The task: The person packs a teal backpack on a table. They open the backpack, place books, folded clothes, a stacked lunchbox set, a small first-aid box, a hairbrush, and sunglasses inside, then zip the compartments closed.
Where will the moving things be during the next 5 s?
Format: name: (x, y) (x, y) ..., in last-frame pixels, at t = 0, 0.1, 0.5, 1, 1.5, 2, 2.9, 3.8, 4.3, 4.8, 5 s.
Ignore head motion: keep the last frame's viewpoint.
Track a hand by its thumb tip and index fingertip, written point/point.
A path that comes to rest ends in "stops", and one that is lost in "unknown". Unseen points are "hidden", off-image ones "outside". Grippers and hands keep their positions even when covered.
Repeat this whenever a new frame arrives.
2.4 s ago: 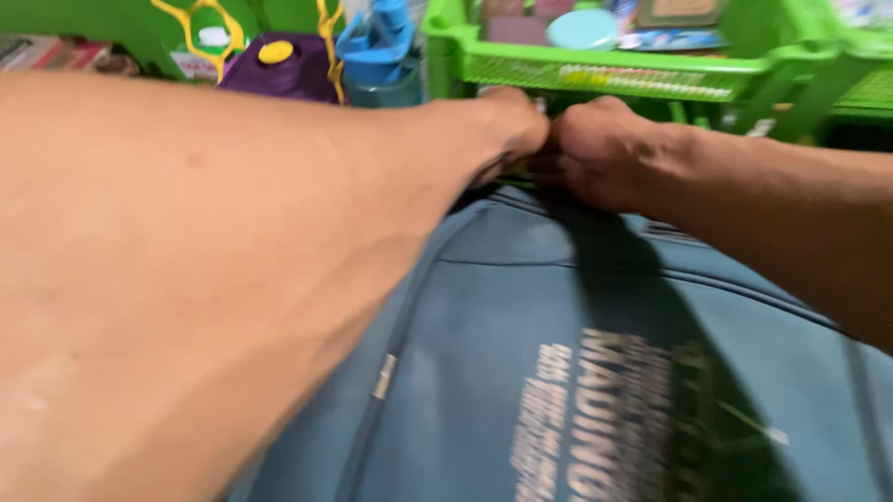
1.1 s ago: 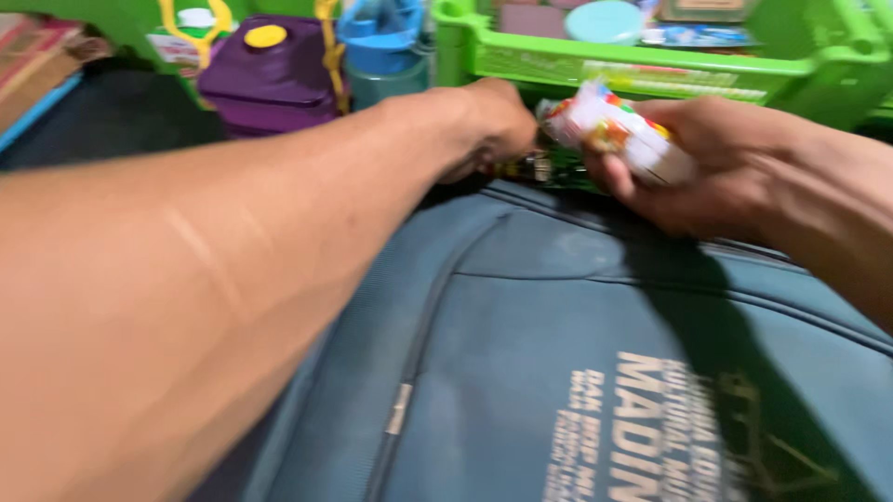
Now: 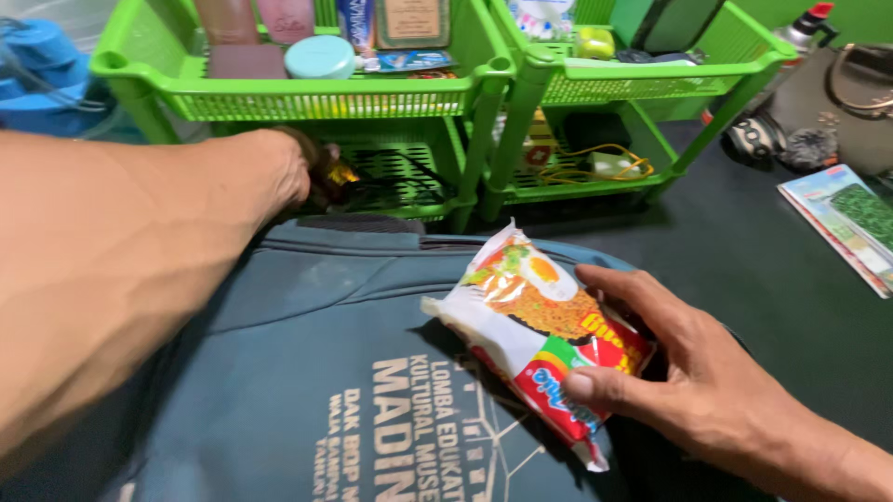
teal backpack: (377, 383) (377, 383) (377, 383) (377, 383) (377, 383) (377, 383) outside outside outside outside outside
white and red noodle packet: (537, 335) (540, 334) (501, 328) (254, 468) (254, 457) (631, 446) outside (620, 428) outside (471, 436) (463, 447)
black and red noodle packet: (332, 174) (329, 172) (362, 181) (395, 211) (570, 319) (792, 339) (371, 478) hidden hidden hidden hidden
left hand: (295, 199)/(293, 211) (312, 186)/(309, 198) (339, 164)/(339, 177) (372, 191)/(369, 193) (288, 394)/(128, 293) (643, 404)/(573, 366) unknown
right hand: (578, 379)/(584, 282) (587, 369)/(593, 273) (568, 321)/(582, 264) (447, 297)/(456, 292) (610, 312)/(575, 304) (836, 322)/(783, 331) (461, 442)/(424, 374) (596, 415)/(626, 373) (598, 302)/(574, 278) (380, 230)/(370, 233) (322, 253)/(296, 257)

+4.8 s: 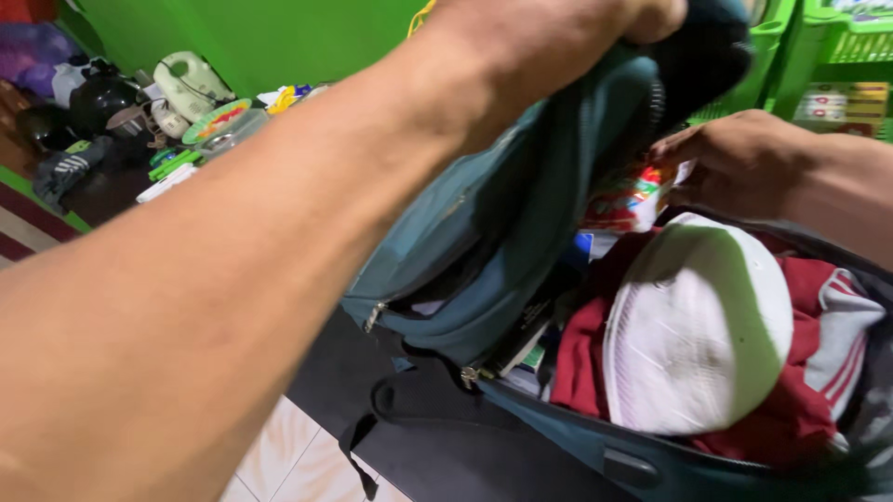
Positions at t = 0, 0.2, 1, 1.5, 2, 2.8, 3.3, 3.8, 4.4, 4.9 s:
teal backpack: (586, 279) (579, 288) (555, 266) (545, 220) (545, 220) (545, 220) (513, 277) (539, 287) (666, 233) (666, 233)
white and yellow Zen box pack: (843, 109) (843, 109) (843, 109) (843, 109) (844, 102) outside (766, 214) (527, 343) hidden hidden
left hand: (644, 84)/(622, 83) (654, 89)/(628, 91) (793, 304)/(809, 206) outside/(856, 184) (875, 151)/(818, 125) outside/(889, 143) (555, 63)/(575, 0) (578, 101)/(600, 59) outside outside
right hand: (656, 155)/(649, 158) (608, 160)/(591, 163) (680, 422)/(676, 323) outside outside outside (851, 196)/(800, 220) (549, 327)/(533, 310) outside outside

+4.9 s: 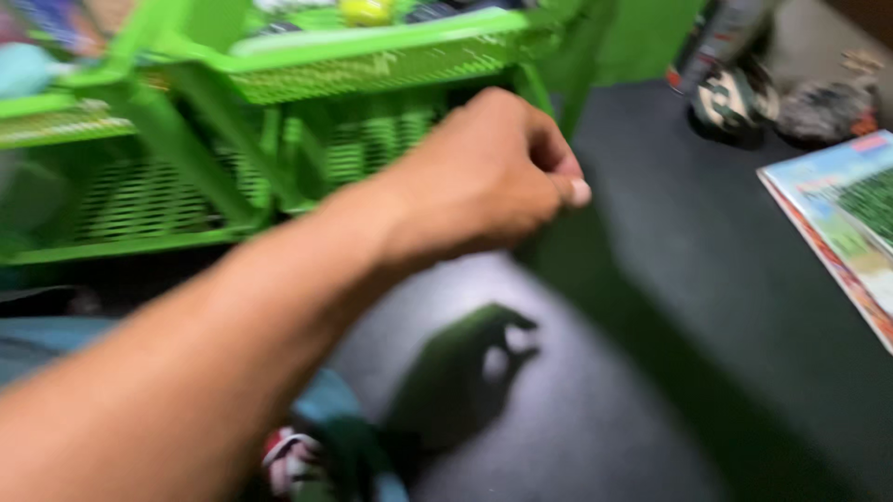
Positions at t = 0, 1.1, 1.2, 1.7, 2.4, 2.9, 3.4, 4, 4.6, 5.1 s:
teal backpack: (195, 418) outside outside outside outside outside outside outside outside outside
light blue cube speaker: hidden (271, 432) (164, 420) hidden hidden hidden hidden hidden hidden hidden
right hand: (597, 37)/(617, 25) (270, 479)/(272, 255) (135, 403)/(172, 304) (104, 448)/(86, 399) outside outside outside outside outside outside

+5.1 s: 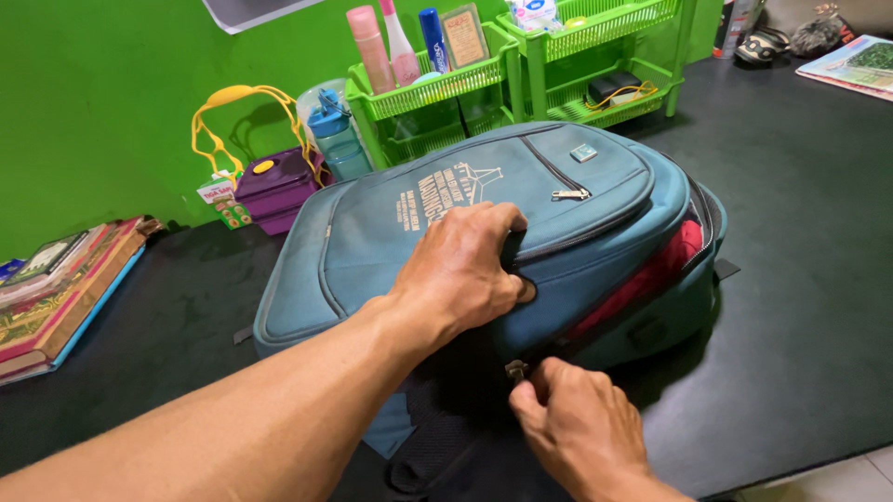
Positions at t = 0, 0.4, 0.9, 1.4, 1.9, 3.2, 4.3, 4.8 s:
teal backpack: (495, 258) (480, 260) (477, 265) (519, 260) (561, 281) (551, 238) (461, 216) (487, 195)
pale green comb: hidden hidden hidden hidden hidden hidden (554, 27) (635, 6)
left hand: (525, 292)/(516, 227) (518, 294)/(515, 236) (471, 327)/(488, 276) (640, 295)/(627, 271) (713, 273)/(677, 240) (578, 159)/(561, 130) (518, 174)/(491, 135) (483, 142)/(470, 134)
right hand: (516, 384)/(540, 394) (633, 337)/(655, 320) (744, 204)/(756, 194) (721, 212)/(718, 194) (701, 218)/(700, 199) (669, 170)/(632, 159) (570, 45)/(561, 32) (656, 31)/(625, 28)

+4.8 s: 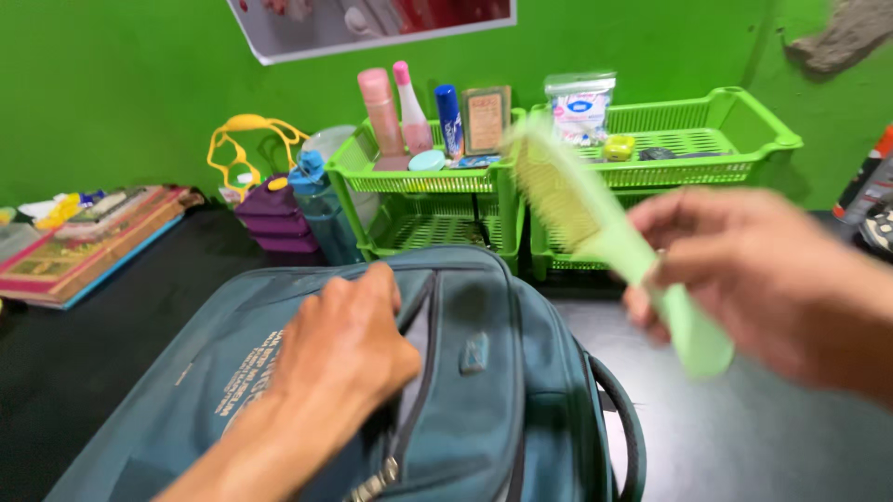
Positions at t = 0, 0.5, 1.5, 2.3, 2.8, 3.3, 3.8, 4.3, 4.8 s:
teal backpack: (363, 390) (358, 421) (324, 409) (384, 316) (384, 316) (334, 405) (321, 388) (355, 341) (355, 341)
pale green comb: (614, 240) (544, 346) (455, 375) hidden hidden hidden hidden hidden hidden
small black gadget: (667, 153) (667, 153) (667, 153) (667, 153) (673, 86) (470, 359) hidden hidden hidden
left hand: (381, 328)/(383, 305) (361, 334)/(366, 312) (286, 270)/(274, 234) (569, 237)/(559, 220) (434, 383)/(404, 317) (384, 316)/(390, 306) (402, 317)/(397, 316) (547, 231)/(538, 225) (499, 279)/(487, 252)
right hand: (655, 262)/(629, 232) (556, 343)/(542, 332) (537, 356)/(506, 343) (676, 150)/(677, 131) (642, 77)/(639, 100) (450, 313)/(464, 318) (402, 375)/(381, 357) (632, 146)/(627, 138) (591, 162)/(591, 147)

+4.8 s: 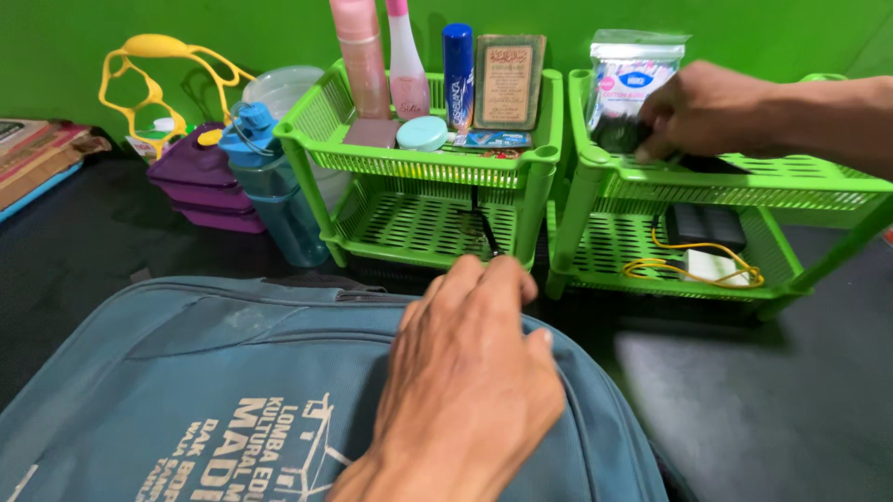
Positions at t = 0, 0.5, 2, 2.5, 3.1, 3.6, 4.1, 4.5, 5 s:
teal backpack: (314, 404) (314, 404) (314, 404) (314, 404) outside (303, 476) (320, 396) stops
dark wristwatch: (628, 137) (743, 241) hidden hidden hidden hidden hidden hidden hidden
small yellow-green case: hidden hidden (685, 148) (684, 142) (579, 407) hidden hidden hidden hidden
bag of cotton buds: (632, 79) (632, 79) (632, 79) (632, 79) (632, 79) (632, 79) (632, 79) (643, 92) (706, 243)
left hand: (542, 335)/(520, 289) (472, 431)/(428, 325) (578, 305)/(570, 272) (506, 384)/(437, 294) (580, 398)/(485, 369) outside/(599, 496) (631, 295)/(630, 254) (629, 130)/(606, 92) (660, 176)/(632, 226)
right hand: (636, 151)/(632, 129) (718, 218)/(692, 229) (690, 156)/(702, 114) (695, 194)/(704, 128) (581, 458)/(584, 363) (605, 362)/(592, 303) (673, 82)/(684, 82) (635, 108)/(651, 107) (761, 275)/(723, 263)

